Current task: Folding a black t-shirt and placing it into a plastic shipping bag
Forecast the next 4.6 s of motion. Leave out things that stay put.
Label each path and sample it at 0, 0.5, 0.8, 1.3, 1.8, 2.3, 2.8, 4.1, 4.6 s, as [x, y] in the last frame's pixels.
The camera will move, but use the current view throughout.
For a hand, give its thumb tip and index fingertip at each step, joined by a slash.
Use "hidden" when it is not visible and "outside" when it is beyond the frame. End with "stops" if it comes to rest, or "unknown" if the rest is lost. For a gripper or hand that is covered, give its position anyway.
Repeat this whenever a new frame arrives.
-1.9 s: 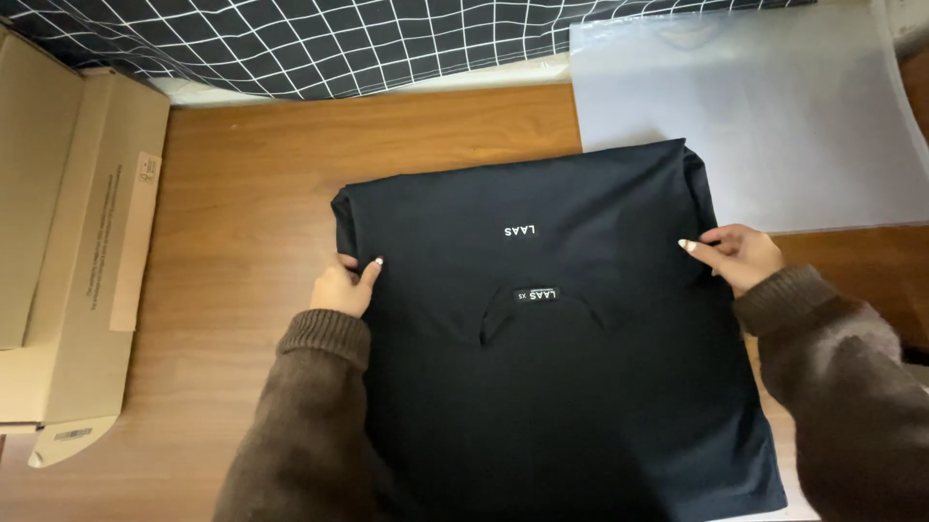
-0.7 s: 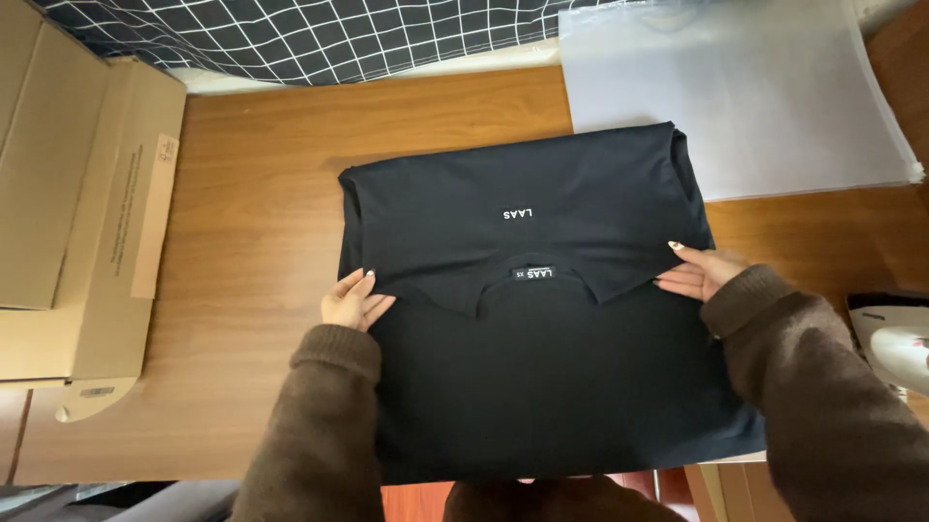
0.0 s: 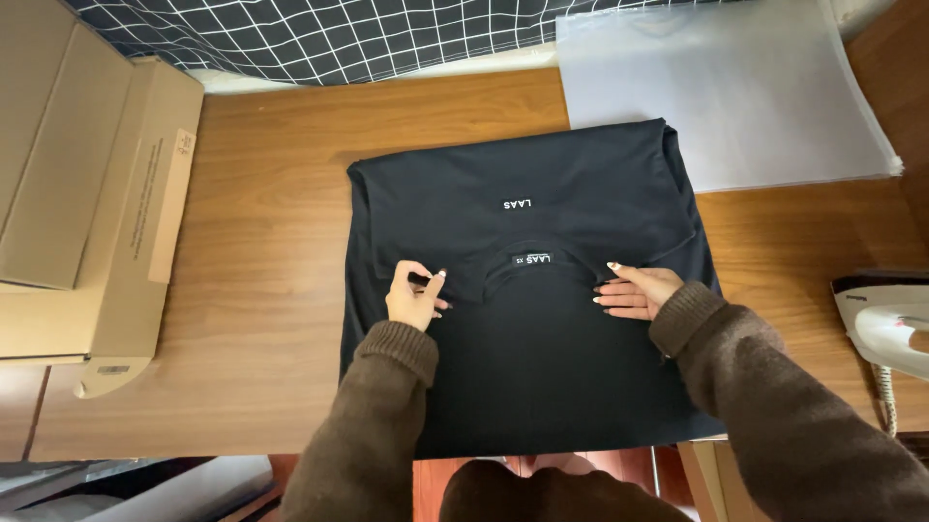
black t-shirt: [525, 290] [530, 295] [530, 295] [530, 295] [530, 295] [530, 295] [530, 295] [528, 259] [526, 285]
left hand: [442, 275]/[429, 277] [404, 252]/[405, 239] [478, 236]/[472, 201] [425, 262]/[410, 225] [494, 186]/[490, 149] [428, 181]/[411, 145] [347, 155]/[337, 142] [309, 193]/[315, 199] [338, 305]/[340, 308]
right hand: [608, 265]/[608, 282] [649, 241]/[640, 261] [566, 229]/[551, 208] [631, 233]/[641, 195] [527, 188]/[515, 162] [604, 159]/[605, 122] [675, 99]/[682, 107] [763, 160]/[748, 168] [741, 280]/[735, 294]

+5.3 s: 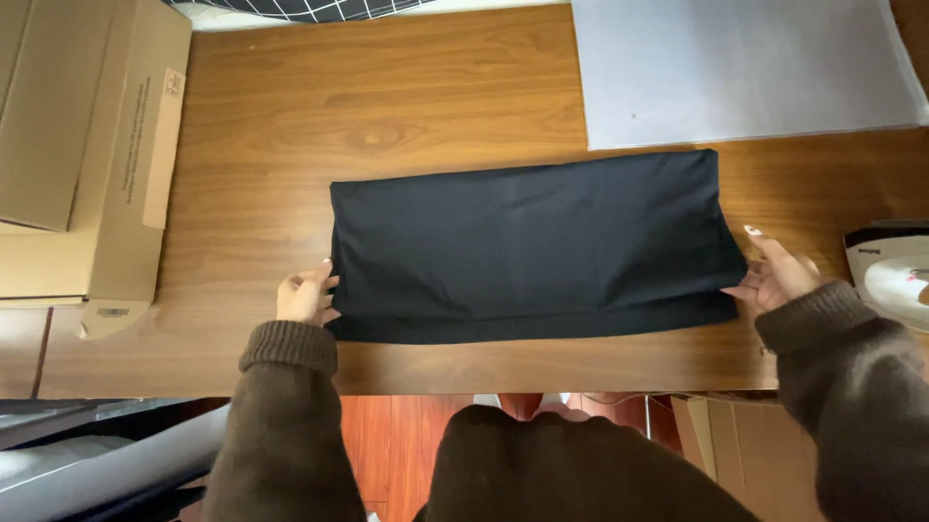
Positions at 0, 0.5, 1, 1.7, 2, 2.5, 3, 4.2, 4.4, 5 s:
left hand: [327, 262]/[321, 275] [382, 279]/[369, 280] [367, 296]/[368, 288] [452, 301]/[410, 236] [511, 334]/[506, 266] [445, 340]/[452, 292] [437, 268]/[421, 225] [364, 227]/[336, 200] [432, 248]/[409, 208] [377, 278]/[349, 250]
right hand: [747, 229]/[748, 250] [703, 256]/[695, 260] [708, 273]/[706, 267] [627, 256]/[646, 226] [518, 331]/[497, 293] [594, 332]/[575, 292] [609, 264]/[616, 221] [659, 190]/[688, 156] [571, 229]/[584, 184] [650, 228]/[674, 195]

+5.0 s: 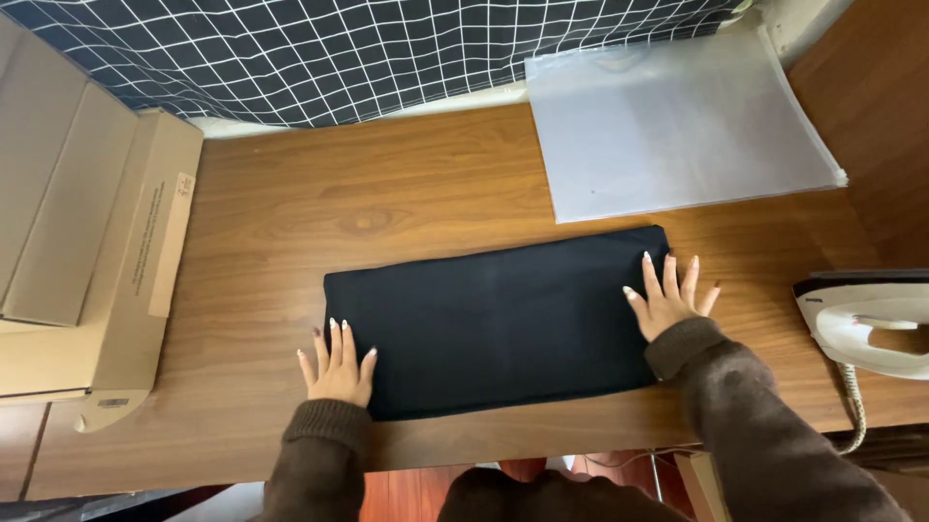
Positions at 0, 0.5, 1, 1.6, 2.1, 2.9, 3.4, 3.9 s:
black t-shirt: [501, 328] [501, 328] [501, 328] [501, 328] [501, 328] [547, 318] [643, 304] [543, 331]
left hand: [376, 352]/[347, 326] [483, 303]/[476, 267] [369, 302]/[337, 278] [393, 352]/[370, 318] [462, 318]/[446, 286] [512, 286]/[504, 252] [543, 259]/[541, 240] [437, 310]/[461, 318]
right hand: [627, 290]/[644, 258] [509, 299]/[504, 264] [613, 263]/[640, 231] [621, 332]/[627, 291] [691, 306]/[705, 280] [688, 283]/[670, 252] [709, 235]/[692, 196] [494, 341]/[501, 281]

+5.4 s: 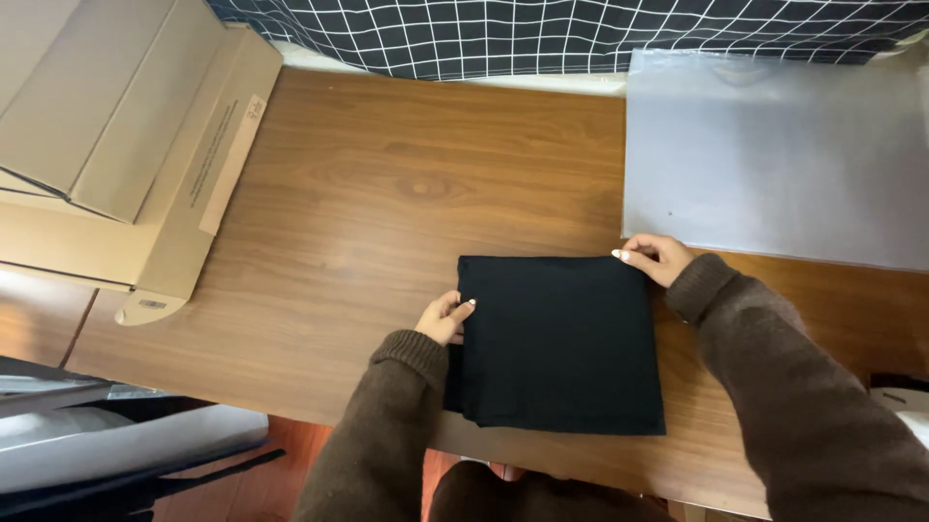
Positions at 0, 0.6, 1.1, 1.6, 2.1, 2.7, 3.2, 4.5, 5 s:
black t-shirt: [557, 344] [555, 344] [552, 339] [551, 341] [549, 342] [547, 350] [547, 350] [475, 319] [477, 317]
left hand: [473, 305]/[473, 309] [457, 300]/[459, 327] [468, 346]/[452, 342] [464, 387]/[448, 400] [461, 391]/[441, 400] [509, 307]/[491, 268] [509, 318]/[477, 275] [501, 334]/[506, 296] [587, 313]/[586, 257]
right hand: [617, 254]/[616, 256] [610, 258]/[614, 259] [611, 259]/[621, 257] [507, 418]/[496, 375] [497, 433]/[480, 407] [580, 294]/[601, 258] [588, 320]/[618, 276] [662, 243]/[661, 221] [676, 228]/[681, 225]

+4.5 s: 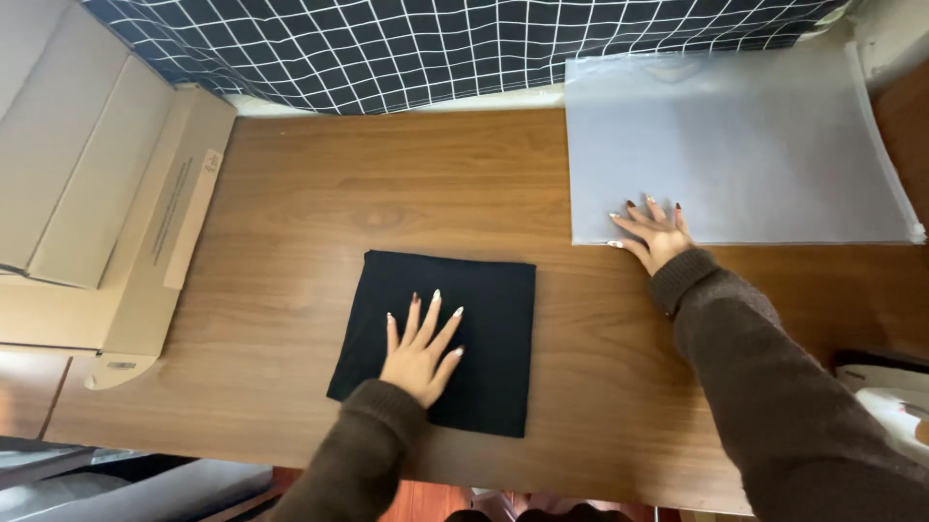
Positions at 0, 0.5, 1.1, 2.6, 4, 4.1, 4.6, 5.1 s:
black t-shirt: [438, 339] [439, 337] [368, 341] [362, 348] stops
clear plastic zip bag: [732, 148] [733, 146] [692, 177] [626, 208] [651, 219] [652, 219] [647, 220] [636, 221]
left hand: [459, 353]/[461, 314] [543, 321]/[532, 266] [471, 322]/[457, 272] [600, 326]/[600, 289] [543, 300]/[544, 312] [539, 295]/[543, 307] [538, 278]/[540, 289] [507, 266]/[507, 279]
right hand: [617, 242]/[613, 220] [628, 225]/[631, 222] [578, 232]/[589, 230] [750, 308]/[755, 305] [557, 290]/[557, 311] [540, 292]/[542, 308] [547, 286]/[547, 307] [595, 296]/[598, 318]

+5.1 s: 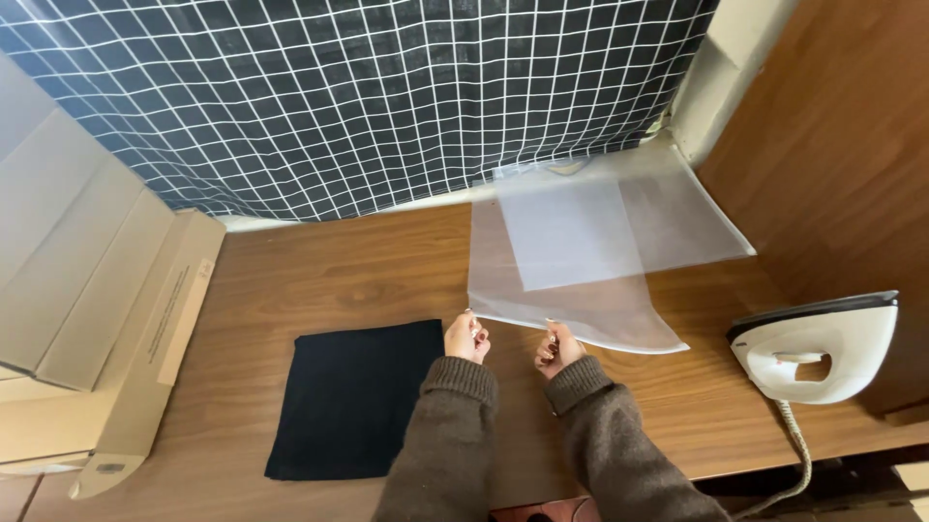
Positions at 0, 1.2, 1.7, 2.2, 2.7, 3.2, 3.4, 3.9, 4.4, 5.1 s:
black t-shirt: [360, 400] [360, 400] [360, 400] [360, 400] [360, 400] [360, 400] [360, 399] [392, 382] [439, 368] [467, 381]
clear plastic zip bag: [563, 261] [554, 259] [552, 259] [543, 268] [547, 273] [570, 275] [556, 270] stops
left hand: [474, 314]/[476, 323] [453, 309]/[452, 321] [438, 307]/[456, 318] [527, 321]/[522, 333] [536, 319]/[531, 347] [423, 346]/[412, 329] [407, 381]/[377, 357] [439, 370]/[411, 343] [485, 359]/[457, 329] [414, 336]/[381, 333]
right hand: [547, 324]/[553, 340] [640, 340]/[643, 357] [662, 346]/[659, 359] [663, 335]/[666, 374] [588, 366]/[573, 333] [556, 350]/[559, 325] [531, 360]/[536, 324] [520, 352]/[525, 328] [516, 339]/[529, 311] [506, 349]/[500, 315]

